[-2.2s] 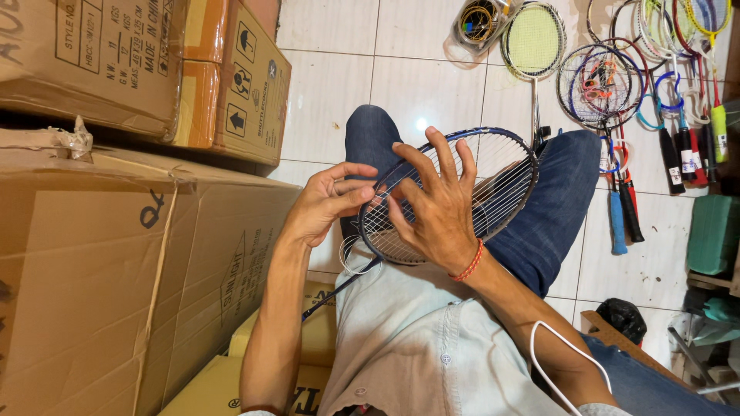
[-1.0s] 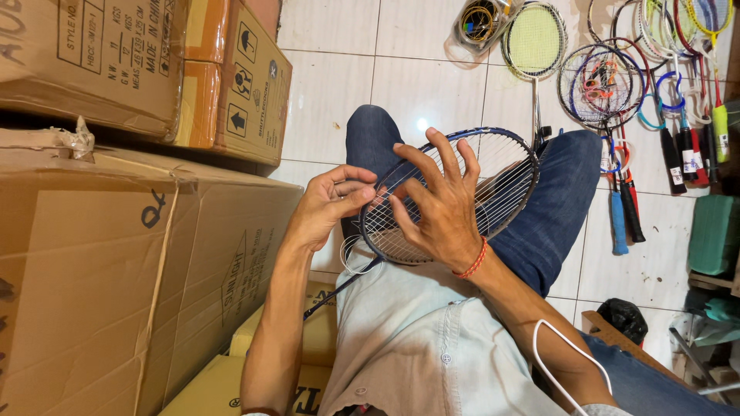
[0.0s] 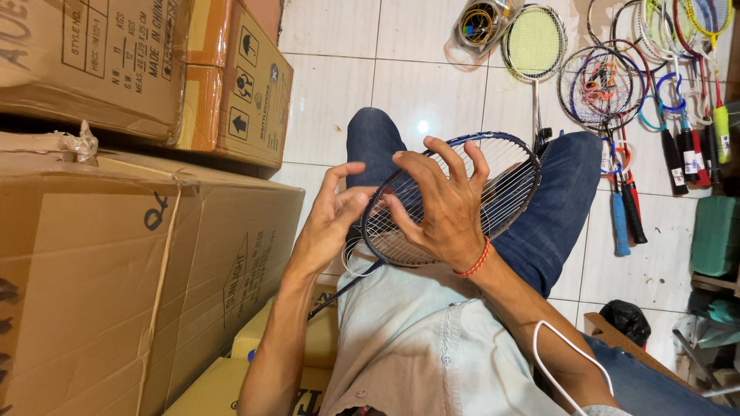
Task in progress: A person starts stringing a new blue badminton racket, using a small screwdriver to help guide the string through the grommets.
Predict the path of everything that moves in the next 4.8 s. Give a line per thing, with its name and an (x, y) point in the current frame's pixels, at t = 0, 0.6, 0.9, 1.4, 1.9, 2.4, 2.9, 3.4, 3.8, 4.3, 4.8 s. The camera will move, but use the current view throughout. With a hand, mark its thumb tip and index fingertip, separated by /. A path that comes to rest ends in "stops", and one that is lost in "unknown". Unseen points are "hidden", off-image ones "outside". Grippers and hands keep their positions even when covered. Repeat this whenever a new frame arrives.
dark blue badminton racket: (451, 199) (464, 202) (590, 147) (403, 73) (420, 55) (325, 22) (413, 38) (332, 31) (312, 35) (420, 50) (289, 18)
white racket string: (372, 201) (370, 200) (622, 197) (546, 160) (511, 142) (541, 138) (515, 104) (545, 132) (530, 138) (499, 147) (542, 133)
left hand: (361, 191)/(361, 170) (343, 180)/(367, 191) (453, 221)/(447, 255) (411, 180)/(418, 193) (423, 173)/(441, 174) (382, 167)/(408, 159) (427, 181)/(435, 184) (384, 169)/(410, 162) (370, 162)/(398, 148) (408, 179)/(434, 172) (364, 155)/(407, 146)
right hand: (385, 195)/(392, 158) (372, 201)/(379, 199) (645, 197)/(598, 184) (584, 105)/(563, 112) (543, 109)/(534, 128) (565, 121)/(565, 127) (536, 117)/(538, 111) (553, 114)/(548, 129) (558, 119)/(560, 122) (527, 110)/(516, 115) (558, 112)/(556, 129)

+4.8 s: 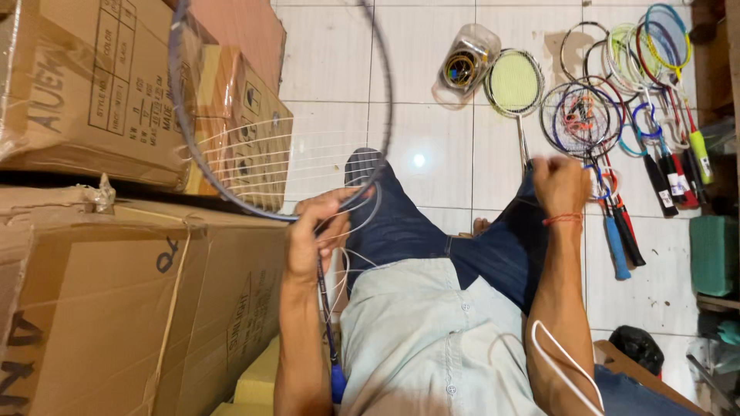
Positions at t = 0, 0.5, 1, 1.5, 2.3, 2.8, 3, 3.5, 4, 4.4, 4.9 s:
dark blue badminton racket: (281, 98) (375, 114) (376, 95) (365, 91) (369, 136) (367, 136) (369, 135) (387, 139) (398, 145) (413, 180) (431, 198)
white racket string: (515, 173) (482, 166) (460, 204) (413, 227) (486, 206) (482, 207) (480, 206) (466, 201) (466, 201) (497, 176) (515, 174)
left hand: (352, 207)/(390, 195) (411, 226)/(420, 215) (426, 231)/(418, 221) (413, 214)/(415, 207) (402, 266)/(410, 257) (400, 265)/(408, 260) (399, 265)/(408, 260) (413, 264)/(425, 257) (415, 268)/(428, 262) (410, 277)/(424, 278) (424, 288)/(435, 292)
right hand: (526, 155)/(527, 169) (499, 160)/(498, 160) (483, 179)/(498, 218) (408, 228)/(422, 239) (513, 196)/(490, 212) (503, 208)/(492, 228) (500, 206)/(490, 227) (488, 190)/(463, 187) (484, 194)/(483, 161) (496, 165)/(512, 146) (511, 166)/(530, 144)

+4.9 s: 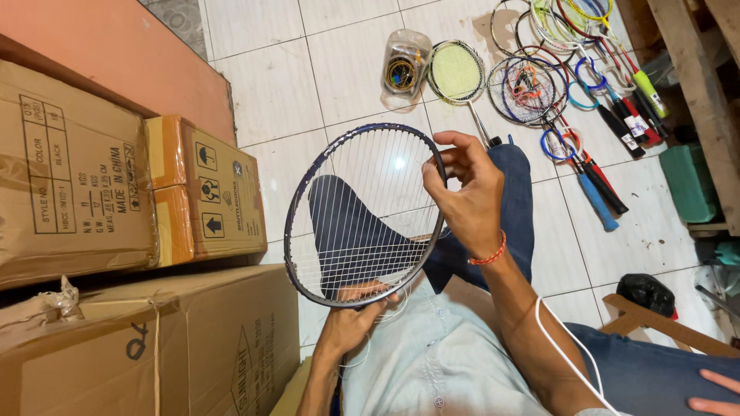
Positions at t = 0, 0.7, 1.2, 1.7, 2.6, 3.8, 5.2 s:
dark blue badminton racket: (365, 214) (387, 221) (395, 230) (398, 233) (397, 239) (397, 243) (389, 247)
white racket string: (430, 173) (448, 185) (447, 187) (440, 183) (433, 191) (397, 192) (370, 209)
left hand: (387, 300)/(400, 301) (339, 172)/(356, 140) (350, 185)/(370, 154) (356, 192)/(379, 165) (365, 193)/(384, 169) (382, 202)/(386, 182) (366, 217)/(370, 209)
right hand: (425, 167)/(435, 143) (446, 183)/(450, 154) (452, 181)/(459, 156) (443, 180)/(459, 155) (435, 189)/(445, 166) (408, 203)/(399, 163) (381, 212)/(355, 172)

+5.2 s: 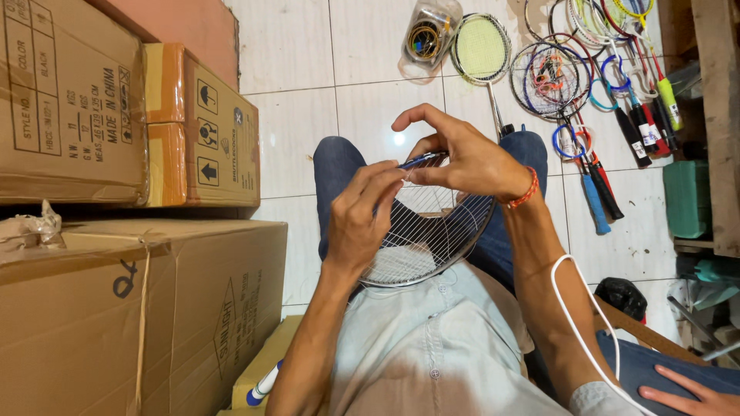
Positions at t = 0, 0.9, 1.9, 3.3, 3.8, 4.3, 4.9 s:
dark blue badminton racket: (419, 220) (413, 223) (404, 218) (354, 106) (332, 92) (316, 110) (339, 91)
white racket string: (405, 176) (395, 175) (340, 216) (355, 179) (353, 177) (350, 176) (343, 147)
left hand: (398, 184)/(405, 176) (390, 183)/(399, 177) (337, 209)/(338, 194) (358, 216)/(380, 223) (358, 205)/(374, 210) (354, 214)/(374, 200) (364, 213)/(385, 201)
right hand: (415, 181)/(394, 133) (403, 179)/(382, 129) (358, 220)/(364, 222) (591, 130)/(596, 150) (516, 111)/(510, 112) (478, 126)/(483, 154) (466, 125)/(467, 115)

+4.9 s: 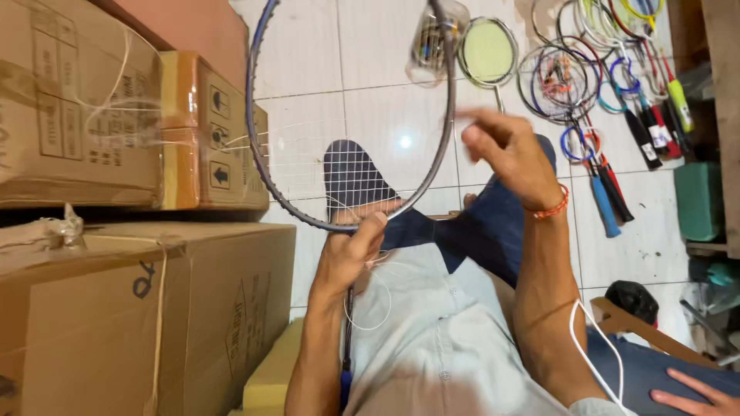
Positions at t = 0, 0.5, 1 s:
dark blue badminton racket: (350, 104) (231, 96) (340, 99)
left hand: (373, 220)/(393, 209) (327, 218)/(349, 203) (369, 218)/(388, 207)
right hand: (473, 135)/(473, 125) (502, 132)/(502, 145) (467, 136)/(470, 137)

